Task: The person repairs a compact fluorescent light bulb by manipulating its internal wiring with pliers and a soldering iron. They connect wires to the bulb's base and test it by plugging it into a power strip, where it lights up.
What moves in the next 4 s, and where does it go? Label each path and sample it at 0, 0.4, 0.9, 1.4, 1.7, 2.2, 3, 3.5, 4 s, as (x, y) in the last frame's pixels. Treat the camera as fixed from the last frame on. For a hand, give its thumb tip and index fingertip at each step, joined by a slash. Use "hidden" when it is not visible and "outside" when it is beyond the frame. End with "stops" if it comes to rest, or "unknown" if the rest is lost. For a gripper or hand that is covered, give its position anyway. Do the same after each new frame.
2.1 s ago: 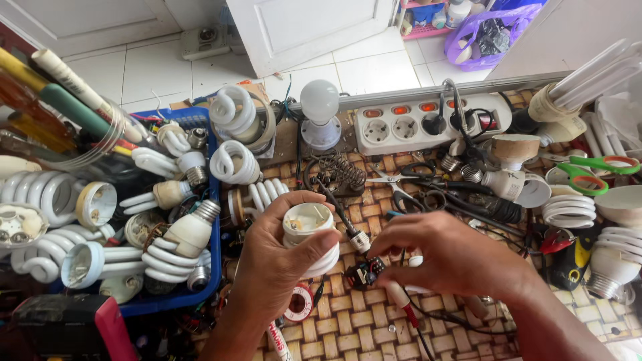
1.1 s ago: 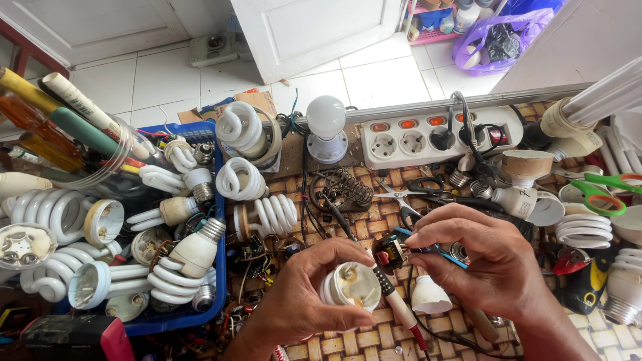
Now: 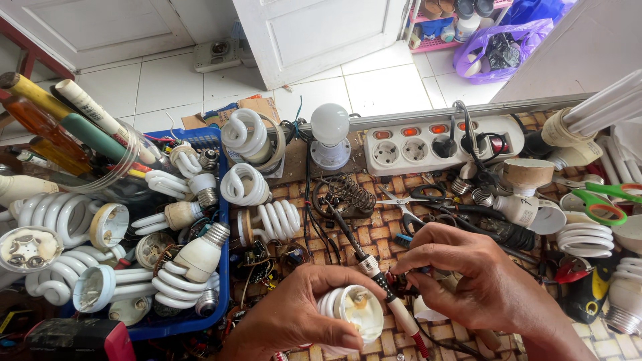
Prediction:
white spiral CFL bulb with open base: (350, 315) (351, 318) (353, 327) (350, 307) (342, 300) stops
small round ballast circuit board: (401, 283) (416, 327) (408, 337) (392, 290) (370, 297) (372, 290) (368, 296) stops
left hand: (362, 343)/(382, 301) (364, 343)/(382, 305) (360, 357)/(375, 313) (369, 347)/(377, 286) (369, 338)/(377, 281) (366, 337)/(371, 276) (379, 330)/(376, 274) (381, 319)/(374, 273) (379, 320)/(377, 274)
right hand: (409, 277)/(393, 274) (414, 306)/(387, 319) (391, 317)/(358, 308) (417, 302)/(412, 281) (401, 315)/(392, 306) (402, 306)/(395, 297) (394, 307)/(382, 301) stops

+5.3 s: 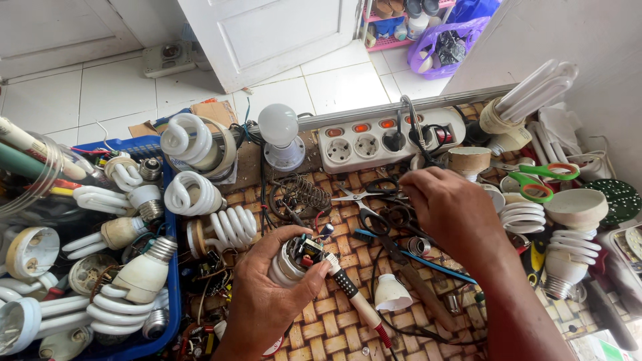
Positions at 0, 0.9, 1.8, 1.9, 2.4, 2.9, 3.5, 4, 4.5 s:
white spiral CFL bulb with open base: (288, 266) (308, 265) (303, 295) (302, 295) (302, 286) (309, 290) (310, 288) (295, 277) (298, 281)
small round ballast circuit board: (307, 251) (328, 250) (310, 275) (305, 273) (324, 273) (331, 276) (331, 276) (313, 262) (312, 266)
black-handled pliers: hidden (417, 205) (411, 196) (384, 213) (391, 241) (393, 222) (393, 222) (391, 227) (397, 210)
left hand: (325, 266)/(312, 238) (350, 268)/(333, 237) (322, 299)/(318, 259) (313, 294)/(316, 256) (339, 288)/(327, 254) (348, 288)/(325, 253) (346, 286)/(327, 253) (328, 269)/(306, 244) (326, 267)/(303, 247)
right hand: (405, 188)/(403, 184) (426, 201)/(411, 191) (415, 239)/(384, 212) (385, 231)/(357, 216) (370, 271)/(363, 224) (343, 275)/(342, 258) (342, 274)/(341, 259) (393, 235)/(397, 217) (411, 211)/(406, 201)

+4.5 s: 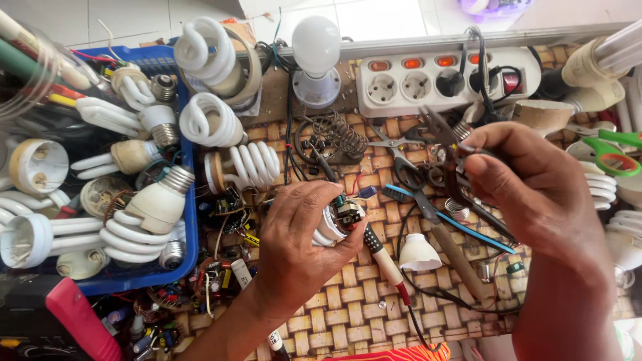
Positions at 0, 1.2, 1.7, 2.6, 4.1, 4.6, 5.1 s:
small round ballast circuit board: (347, 213) (333, 199) (334, 206) (343, 220) (341, 212) stops
black-handled pliers: (453, 160) (433, 177) stops
left hand: (361, 216)/(339, 190) (346, 201)/(323, 179) (353, 229)/(326, 181) (340, 223)/(332, 185) (329, 207)/(327, 190) (326, 206)/(325, 192) (332, 213)/(331, 194)
right hand: (473, 164)/(466, 150) (392, 212)/(394, 205) (343, 228)/(343, 217) (361, 214)/(360, 217) (359, 246)/(349, 222) (357, 253)/(348, 230) (347, 237)/(347, 224)

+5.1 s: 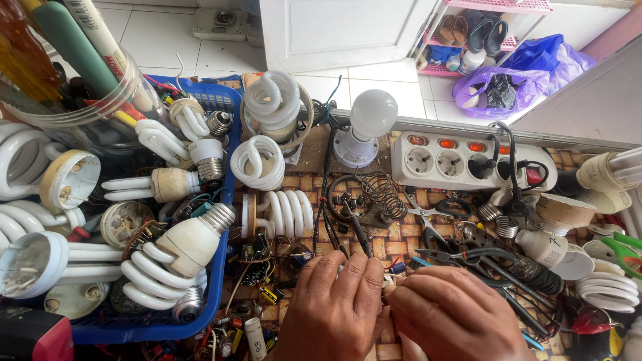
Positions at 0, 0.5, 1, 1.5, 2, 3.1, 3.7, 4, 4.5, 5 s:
small round ballast circuit board: (387, 285) (384, 286) (389, 290) (385, 288) (389, 293) (400, 307) (397, 302) stops
left hand: (379, 282)/(375, 261) (371, 280)/(370, 260) (391, 297)/(382, 264) (387, 303)/(374, 262) (393, 302)/(383, 271) (410, 307)/(394, 278) (417, 315)/(390, 277) (412, 306)/(392, 277) (417, 322)/(387, 278) (414, 317)/(390, 277)
right hand: (393, 312)/(392, 297) (402, 313)/(390, 304) (395, 300)/(396, 296) (400, 320)/(391, 303) (399, 311)/(399, 304) (403, 291)/(406, 287) (403, 302)/(402, 304) (400, 296)/(404, 293) (401, 311)/(398, 302) (400, 290)/(402, 295)

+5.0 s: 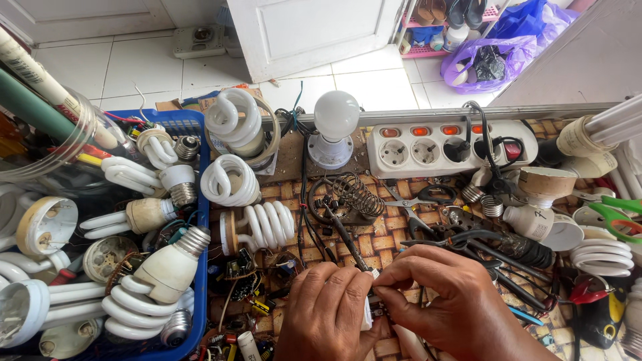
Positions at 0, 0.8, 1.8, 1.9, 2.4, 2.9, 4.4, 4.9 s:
white spiral CFL bulb with open base: (366, 314) (361, 313) (364, 318) (360, 318) (340, 318) (350, 318) (349, 322) (346, 315)
small round ballast circuit board: (375, 300) (372, 299) (373, 306) (377, 308) (348, 302) (365, 301) (364, 297) (359, 290)
left hand: (390, 313)/(368, 275) (394, 308)/(364, 274) (385, 307)/(367, 279) (393, 308)/(376, 282) (366, 326)/(364, 283) (374, 322)/(376, 286) (376, 314)/(374, 289) (372, 301)/(369, 283)
right hand: (379, 287)/(382, 291) (374, 300)/(376, 298) (369, 291)/(378, 294) (381, 301)/(386, 298) (434, 318)/(409, 298) (407, 341)/(392, 319) (389, 316)/(391, 304) (389, 322)/(383, 314)

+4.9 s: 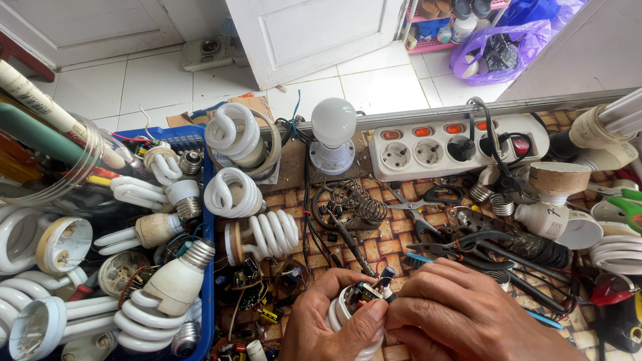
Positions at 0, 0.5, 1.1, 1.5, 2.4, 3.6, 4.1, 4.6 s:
white spiral CFL bulb with open base: (354, 323) (365, 335) (368, 337) (365, 336) (363, 335) (364, 334) (358, 333) (363, 338)
left hand: (380, 308)/(377, 289) (374, 304)/(383, 303) (376, 299)/(382, 301) (379, 304)/(384, 303) (368, 300)/(380, 294) (372, 292)/(383, 300) (363, 289)/(375, 295) (376, 292)/(385, 300)
right hand: (393, 333)/(388, 323) (389, 324)/(388, 308) (385, 324)/(381, 313) (394, 325)/(389, 311) (399, 326)/(393, 310) (385, 320)/(388, 306) (397, 329)/(385, 303) (391, 312)/(385, 305)

